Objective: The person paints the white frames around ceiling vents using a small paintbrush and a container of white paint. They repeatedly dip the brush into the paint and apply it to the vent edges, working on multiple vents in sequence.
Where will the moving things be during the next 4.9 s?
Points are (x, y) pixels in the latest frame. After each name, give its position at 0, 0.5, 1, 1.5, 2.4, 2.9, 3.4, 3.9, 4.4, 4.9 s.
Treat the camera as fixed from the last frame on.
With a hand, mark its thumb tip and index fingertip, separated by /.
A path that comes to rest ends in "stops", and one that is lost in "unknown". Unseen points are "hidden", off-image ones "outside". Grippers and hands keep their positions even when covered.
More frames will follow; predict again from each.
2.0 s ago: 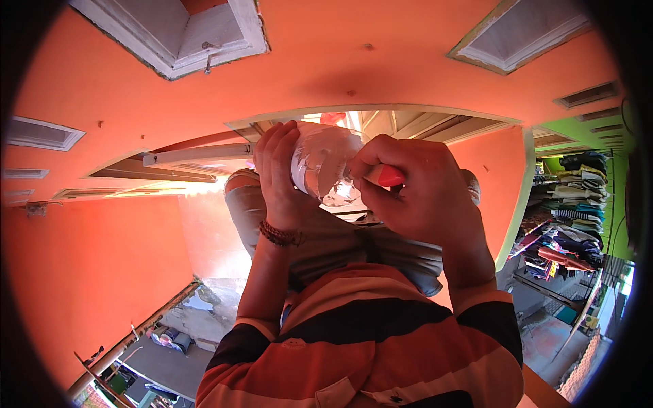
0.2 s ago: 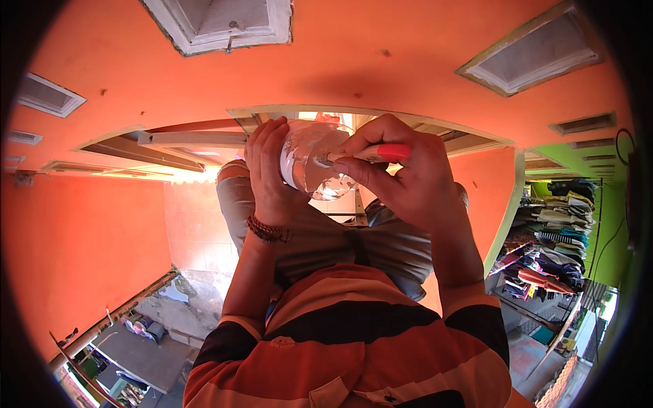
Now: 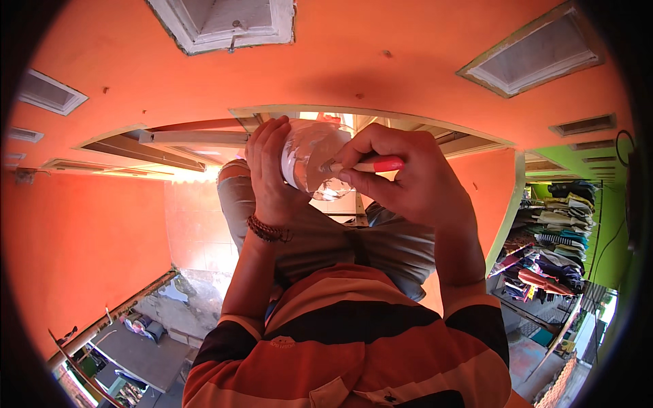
small paintbrush with red-tipped wooden handle: (352, 167) (369, 158) (360, 145) (416, 127) (556, 124) (580, 96) (580, 93) (576, 81) (585, 92) (574, 77)
clear plastic container of white paint: (318, 160) (320, 154) (318, 152) (285, 141) (223, 95) (226, 93) (228, 91) (224, 94) (224, 91) (228, 91)
left hand: (321, 159)/(288, 124) (320, 154)/(289, 120) (319, 152)/(284, 118) (301, 155)/(263, 108) (249, 124)/(217, 65) (254, 122)/(212, 51) (252, 123)/(219, 55) (246, 123)/(218, 61) (246, 125)/(210, 54) (252, 125)/(212, 50)
right hand: (349, 179)/(357, 167) (366, 169)/(364, 155) (337, 149)/(353, 145) (452, 110)/(438, 115) (554, 145)/(559, 141) (567, 87)/(579, 96) (568, 82)/(579, 88) (564, 78)/(579, 85) (572, 85)/(587, 92) (563, 77)/(577, 81)

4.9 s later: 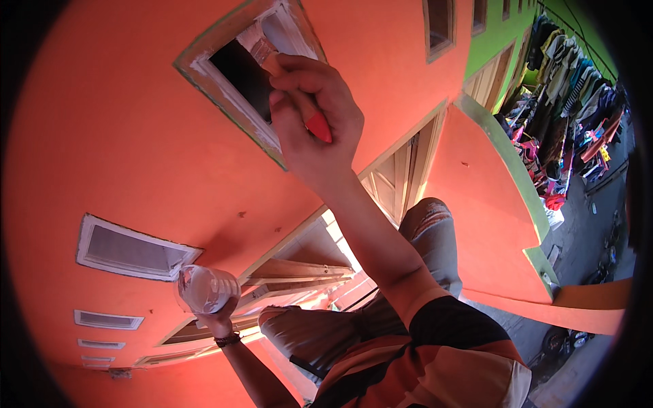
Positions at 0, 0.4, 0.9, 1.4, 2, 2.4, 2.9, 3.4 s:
small paintbrush with red-tipped wooden handle: (284, 78) (314, 67) (306, 65) (312, 54) (319, 54) (311, 59) (326, 54) (286, 71)
right hand: (285, 93)/(282, 81) (306, 84)/(312, 69) (305, 76)/(306, 63) (299, 65)/(308, 49) (315, 71)/(320, 53) (308, 69)/(312, 51) (319, 65)/(322, 50) (290, 89)/(287, 74)

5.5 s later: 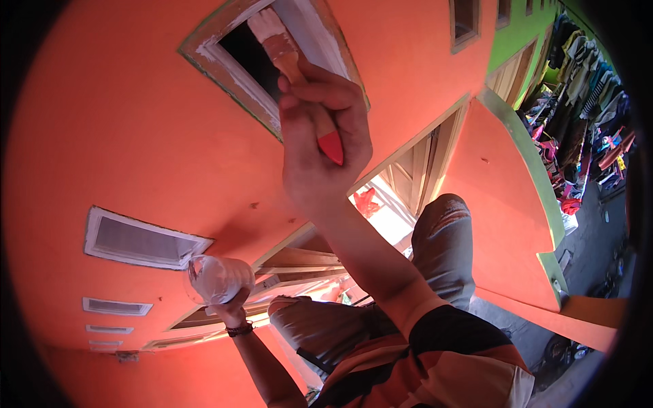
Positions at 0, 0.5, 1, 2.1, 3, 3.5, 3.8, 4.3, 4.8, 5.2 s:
small paintbrush with red-tipped wooden handle: (296, 80) (303, 66) (254, 98) (273, 84) (264, 83) (297, 69) (257, 77) (281, 61) outside outside
right hand: (291, 102)/(295, 89) (289, 86)/(292, 75) (257, 114)/(256, 106) (272, 106)/(276, 94) (268, 103)/(268, 94) (291, 91)/(296, 77) (257, 91)/(252, 79) (271, 70)/(275, 60) outside outside

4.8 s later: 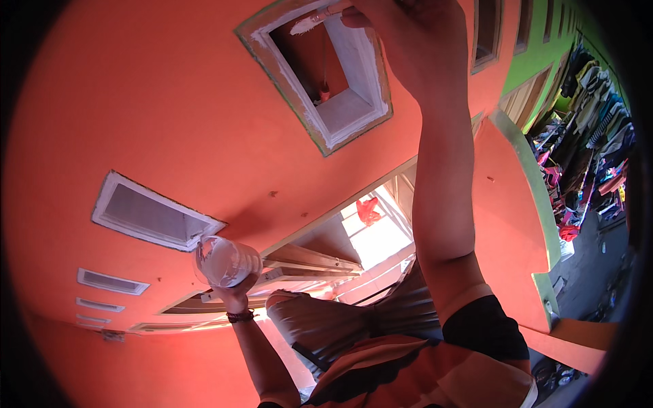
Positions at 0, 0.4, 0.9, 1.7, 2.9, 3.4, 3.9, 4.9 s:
small paintbrush with red-tipped wooden handle: (349, 7) outside (363, 27) (363, 42) (332, 72) (335, 61) (338, 50) (348, 39)
right hand: outside outside (389, 19)/(380, 21) (384, 35)/(381, 33) (327, 78)/(343, 70) (330, 64)/(341, 55) (341, 37)/(350, 40) (345, 34)/(354, 32)

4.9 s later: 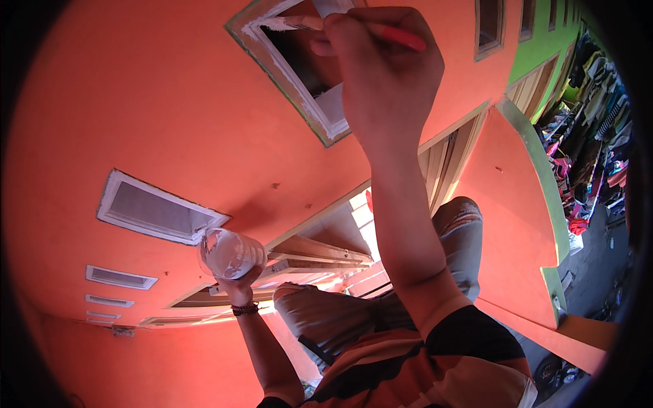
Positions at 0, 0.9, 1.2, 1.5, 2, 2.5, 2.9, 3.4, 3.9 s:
small paintbrush with red-tipped wooden handle: (337, 26) (326, 39) (327, 35) (319, 42) (339, 50) (347, 65) (329, 59) (329, 42) (314, 26)
right hand: (332, 21)/(343, 18) (332, 39)/(345, 36) (339, 32)/(352, 32) (318, 36)/(336, 37) (338, 50)/(356, 43) (333, 76)/(361, 70) (337, 73)/(342, 65) (338, 55)/(344, 42) (316, 32)/(316, 26)

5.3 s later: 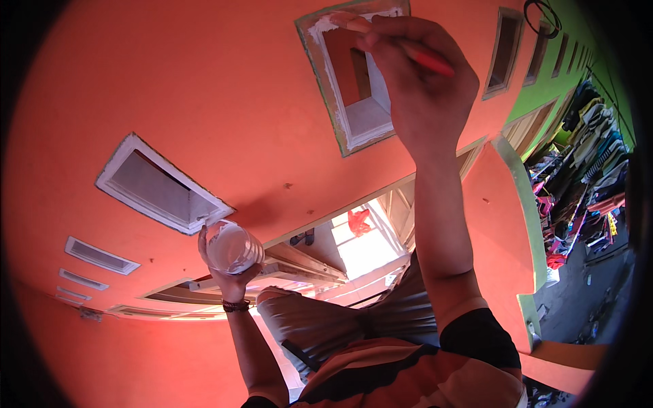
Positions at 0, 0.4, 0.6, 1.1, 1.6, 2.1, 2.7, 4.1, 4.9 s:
small paintbrush with red-tipped wooden handle: (383, 37) (393, 56) (381, 52) (344, 81) (377, 66) (386, 65) (388, 60) (377, 77) (363, 85)
right hand: (377, 41)/(379, 29) (400, 68)/(398, 55) (375, 59)/(379, 43) (349, 94)/(353, 86) (375, 82)/(383, 73) (391, 70)/(393, 59) (392, 62)/(392, 53) (367, 92)/(377, 89) (346, 101)/(365, 96)

